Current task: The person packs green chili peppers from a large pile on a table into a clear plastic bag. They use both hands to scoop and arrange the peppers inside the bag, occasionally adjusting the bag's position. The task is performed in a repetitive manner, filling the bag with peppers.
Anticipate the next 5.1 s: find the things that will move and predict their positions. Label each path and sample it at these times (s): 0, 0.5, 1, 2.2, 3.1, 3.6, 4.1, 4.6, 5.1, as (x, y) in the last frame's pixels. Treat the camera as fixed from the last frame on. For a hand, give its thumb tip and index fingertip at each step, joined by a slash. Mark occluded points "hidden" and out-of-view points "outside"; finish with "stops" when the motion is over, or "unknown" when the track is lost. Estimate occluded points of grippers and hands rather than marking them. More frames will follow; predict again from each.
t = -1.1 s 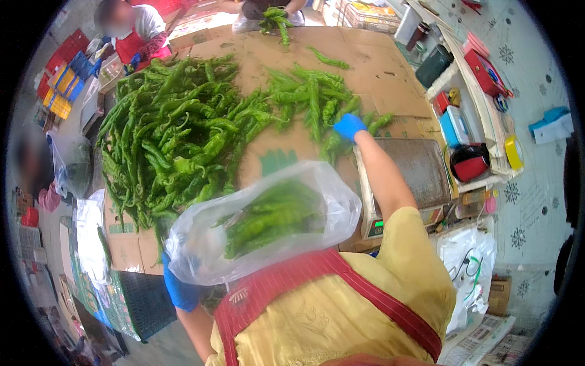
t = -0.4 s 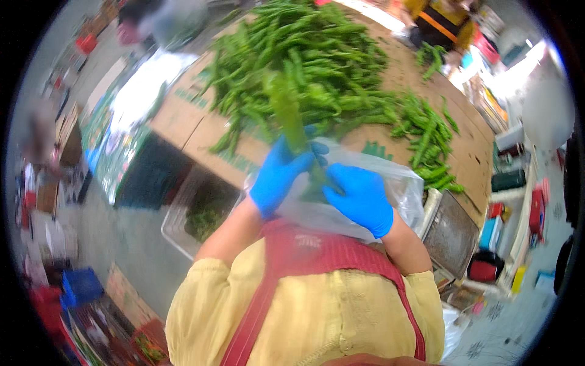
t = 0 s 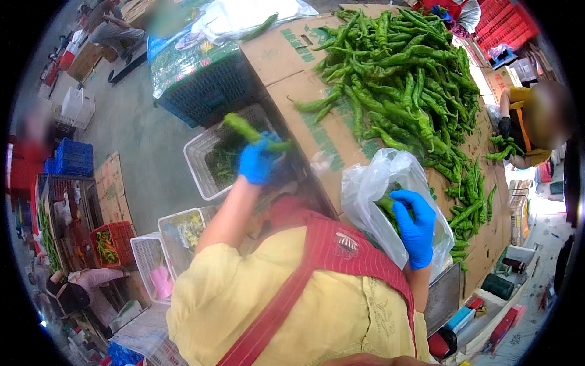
clear plastic bag of peppers: (395, 209) (409, 210) (409, 228) (407, 213) (424, 231) (424, 231) (411, 214) (405, 208) (396, 205)
handful of green peppers: hidden hidden hidden (445, 203) (493, 196) (470, 189) (425, 228) (396, 202) hidden
left hand: (263, 138)/(266, 130) (335, 138)/(341, 123) (382, 171)/(386, 155) (376, 142)/(382, 136) (445, 210)/(451, 197) (431, 206)/(430, 201) (383, 164)/(383, 141) (369, 133)/(375, 133) (341, 120)/(349, 113)
right hand: (393, 205)/(395, 195) (393, 220)/(391, 213) (459, 275)/(458, 273) (447, 207)/(452, 209) (483, 203)/(482, 190) (467, 202)/(460, 180) (428, 241)/(434, 215) (398, 225)/(408, 205) (456, 221)/(458, 211)

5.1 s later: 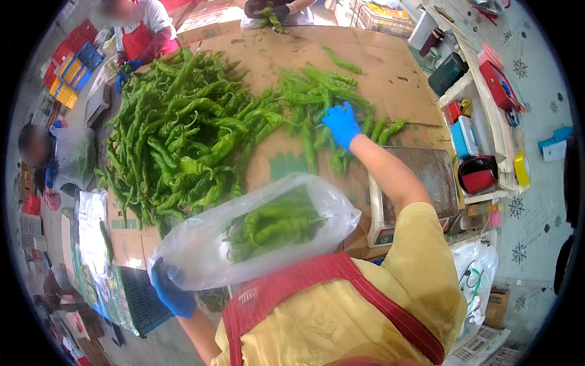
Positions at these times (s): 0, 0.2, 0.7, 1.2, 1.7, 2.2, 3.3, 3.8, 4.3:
clear plastic bag of peppers: (259, 231) (258, 232) (255, 228) (257, 231) (238, 253) (255, 235) (251, 227) (253, 233) (257, 234)
handful of green peppers: hidden hidden (304, 132) (309, 134) (258, 240) hidden hidden hidden hidden
handful of green peppers: hidden hidden hidden hidden hidden (353, 144) (340, 122) (336, 124) (361, 133)
left hand: (158, 272)/(157, 258) (160, 277)/(158, 262) (160, 264)/(164, 250) (164, 253)/(168, 233) (154, 272)/(154, 245) (151, 266)/(147, 244) (158, 250)/(156, 231) (159, 263)/(158, 243) (160, 266)/(157, 242)
right hand: (335, 126)/(324, 119) (343, 133)/(346, 127) (303, 153)/(308, 143) (324, 162)/(319, 133) (288, 246)/(269, 236) (354, 126)/(354, 117) (320, 125)/(356, 119) (320, 139)/(351, 119) (368, 137)/(355, 115)

